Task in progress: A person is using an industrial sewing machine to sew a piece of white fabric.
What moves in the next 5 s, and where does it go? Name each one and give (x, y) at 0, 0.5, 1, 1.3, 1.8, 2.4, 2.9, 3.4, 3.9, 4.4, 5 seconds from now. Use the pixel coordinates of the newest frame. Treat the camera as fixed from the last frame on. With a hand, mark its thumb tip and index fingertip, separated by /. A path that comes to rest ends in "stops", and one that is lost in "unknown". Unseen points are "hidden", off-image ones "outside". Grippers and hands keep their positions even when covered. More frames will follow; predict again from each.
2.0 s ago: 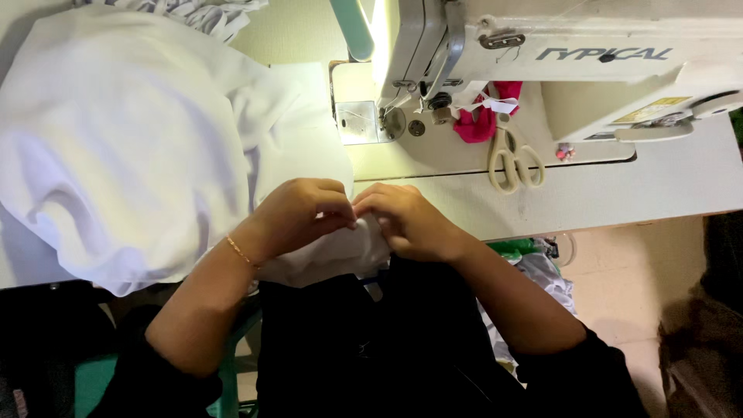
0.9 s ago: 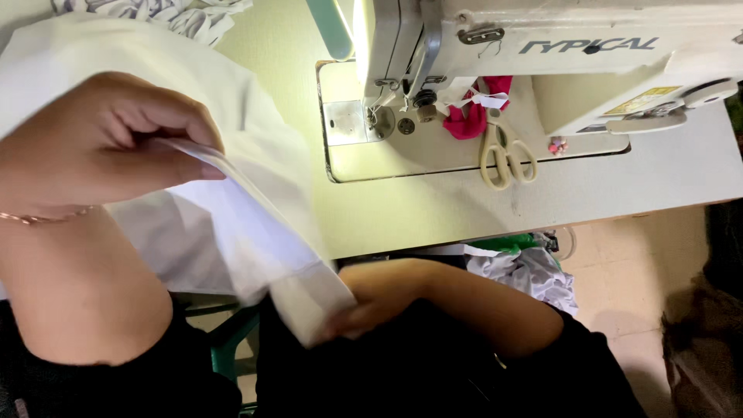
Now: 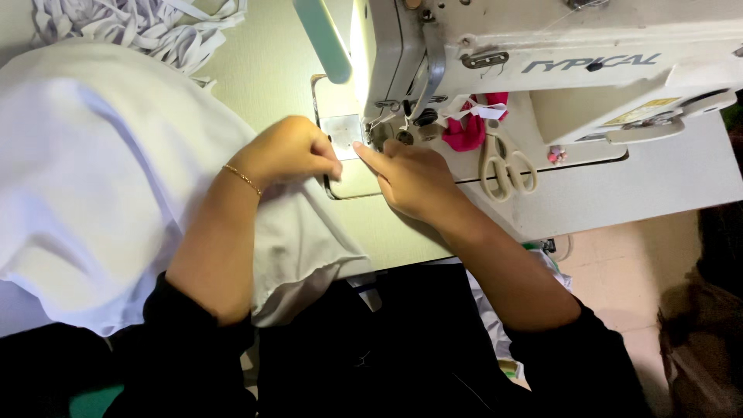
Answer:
white fabric garment: (157, 186) (157, 186) (157, 186) (157, 185) (165, 187) (180, 186) (180, 180) (178, 176) (180, 177) (182, 177) (187, 178)
left hand: (337, 175)/(340, 170) (339, 143)/(344, 114) (316, 110)/(320, 120) (328, 125)/(313, 102) (271, 115)/(294, 105) (327, 120)/(338, 123) (322, 117)/(330, 119) (337, 135)/(330, 119) (344, 115)/(341, 121) (325, 121)/(333, 126) (336, 110)/(335, 124)
right hand: (387, 172)/(355, 146) (385, 171)/(360, 134) (388, 177)/(363, 141) (334, 220)/(353, 204) (373, 210)/(377, 194) (400, 203)/(389, 178) (376, 199)/(369, 187) (374, 186)/(382, 200) (384, 184)/(394, 187) (402, 197)/(386, 171) (401, 192)/(387, 177)

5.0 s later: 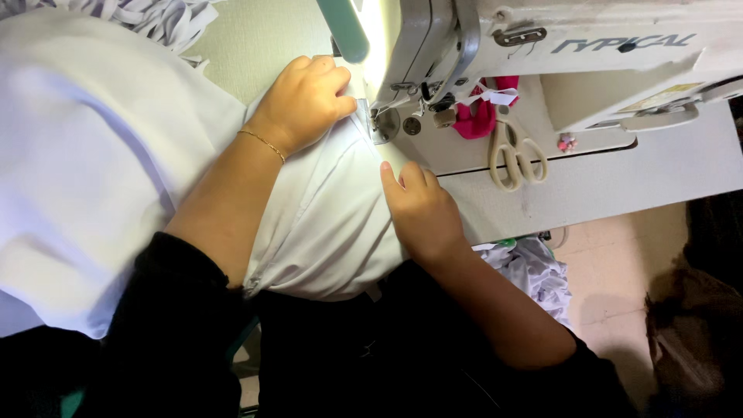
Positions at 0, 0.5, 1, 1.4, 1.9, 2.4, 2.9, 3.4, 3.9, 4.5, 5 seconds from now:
white fabric garment: (174, 168) (188, 177) (184, 166) (184, 167) (186, 170) (186, 170) (189, 169) (153, 157) (164, 173) (175, 170) (186, 180)
left hand: (334, 96)/(332, 110) (375, 153)/(336, 105) (379, 151)/(358, 101) (379, 148)/(360, 98) (386, 146)/(360, 106) (382, 145)/(361, 102) (380, 136)/(358, 102) (265, 175)/(261, 152) (379, 244)/(341, 230) (382, 278)/(375, 266) (383, 296)/(388, 275)
right hand: (402, 183)/(388, 167) (388, 176)/(384, 175) (389, 176)/(381, 170) (393, 176)/(382, 157) (384, 191)/(384, 156) (386, 188)/(382, 149) (382, 175)/(384, 145) (387, 163)/(399, 151) (318, 396)/(317, 349) (435, 287)/(413, 308) (409, 259)/(411, 252)

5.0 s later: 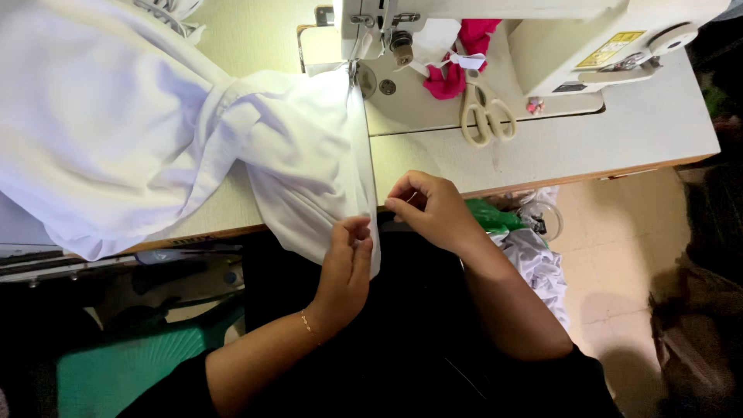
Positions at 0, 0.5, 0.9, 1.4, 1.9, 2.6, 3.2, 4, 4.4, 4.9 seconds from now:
white fabric garment: (186, 125) (190, 132) (195, 131) (183, 134) (186, 135) (191, 144) (185, 134) (176, 123) stops
left hand: (363, 239)/(367, 220) (396, 303)/(375, 305) (399, 308)/(396, 307) (285, 172)/(267, 122) (367, 183)/(358, 139) (381, 259)/(380, 221) (372, 249)/(371, 236) (364, 210)/(373, 168) (361, 199)/(370, 156) (355, 154)/(362, 116)
right hand: (388, 204)/(390, 199) (386, 217)/(393, 222) (378, 237)/(392, 235) (392, 228)/(396, 223) (389, 236)/(390, 210) (388, 247)/(381, 233) (377, 229)/(360, 212) (375, 208)/(364, 191) (379, 198)/(362, 180) (374, 160)/(359, 146)

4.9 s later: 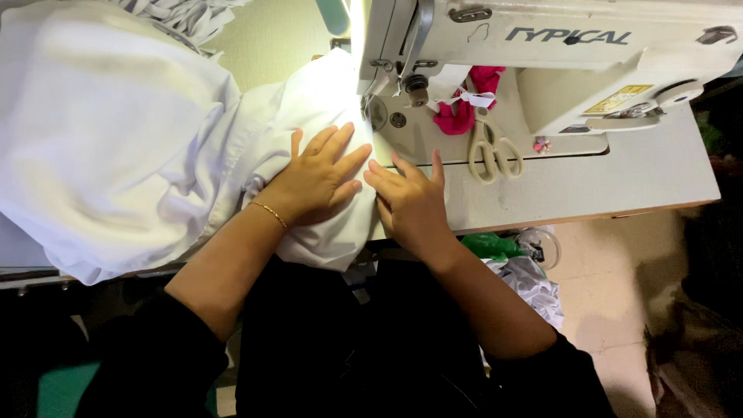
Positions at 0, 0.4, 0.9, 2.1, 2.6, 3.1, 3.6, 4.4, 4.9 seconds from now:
white fabric garment: (186, 145) (182, 140) (166, 143) (181, 165) (187, 161) (188, 166) (193, 160) (195, 165) (188, 159)
left hand: (360, 184)/(368, 147) (352, 172)/(360, 136) (286, 136)/(282, 118) (339, 221)/(340, 222) (373, 251)/(359, 245) (373, 218)/(371, 203) (399, 345)/(387, 342) (406, 212)/(397, 203) (392, 197)/(381, 153)
right hand: (378, 192)/(364, 177) (381, 174)/(364, 157) (366, 160)/(360, 157) (359, 337)/(352, 321) (393, 229)/(391, 237) (318, 357)/(286, 324) (400, 263)/(400, 254) (406, 265)/(410, 260) (393, 275)/(399, 267)

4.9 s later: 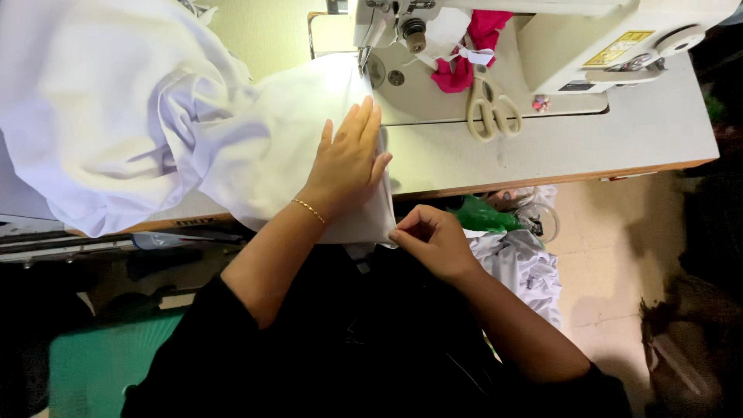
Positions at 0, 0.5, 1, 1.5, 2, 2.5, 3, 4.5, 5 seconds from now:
white fabric garment: (183, 116) (189, 121) (193, 125) (192, 123) (183, 104) (184, 106) (181, 101) (218, 117) (210, 116)
left hand: (389, 157)/(377, 112) (373, 178)/(380, 159) (373, 212)/(381, 194) (383, 220)/(383, 220) (370, 217)/(380, 175) (367, 203)/(381, 167) (359, 154)/(377, 124) (278, 43)/(268, 42) (253, 77)/(260, 70)
right hand: (391, 235)/(397, 227) (394, 236)/(389, 216) (390, 228)/(389, 231) (399, 221)/(400, 220) (375, 220)/(364, 207) (377, 203)/(368, 188) (387, 162)/(371, 151) (348, 172)/(343, 163) (382, 176)/(375, 160)

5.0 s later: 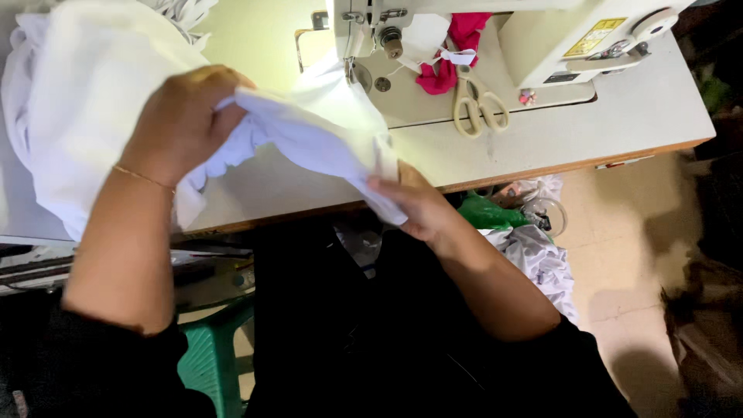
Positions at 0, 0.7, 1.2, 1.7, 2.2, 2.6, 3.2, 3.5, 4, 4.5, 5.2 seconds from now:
white fabric garment: (203, 139) (193, 144) (184, 141) (202, 149) (212, 145) (203, 151) (211, 152) (212, 155) (213, 153) (201, 153) (201, 158)
left hand: (242, 101)/(248, 94) (182, 78)/(137, 85) (332, 173)/(331, 181) (387, 296)/(383, 295) (381, 283)/(382, 271) (379, 199)/(376, 196) (409, 321)/(395, 314) (404, 315)/(402, 311) (378, 196)/(362, 154) (370, 162)/(362, 119) (358, 182)/(368, 179)
right hand: (369, 183)/(365, 169) (341, 291)/(313, 276) (325, 269)/(314, 251) (423, 225)/(403, 229) (414, 201)/(414, 205) (374, 263)/(378, 256) (397, 246)/(403, 245) (392, 259)/(396, 250) (417, 242)/(425, 238) (403, 257)/(409, 252) (395, 262)/(404, 268)

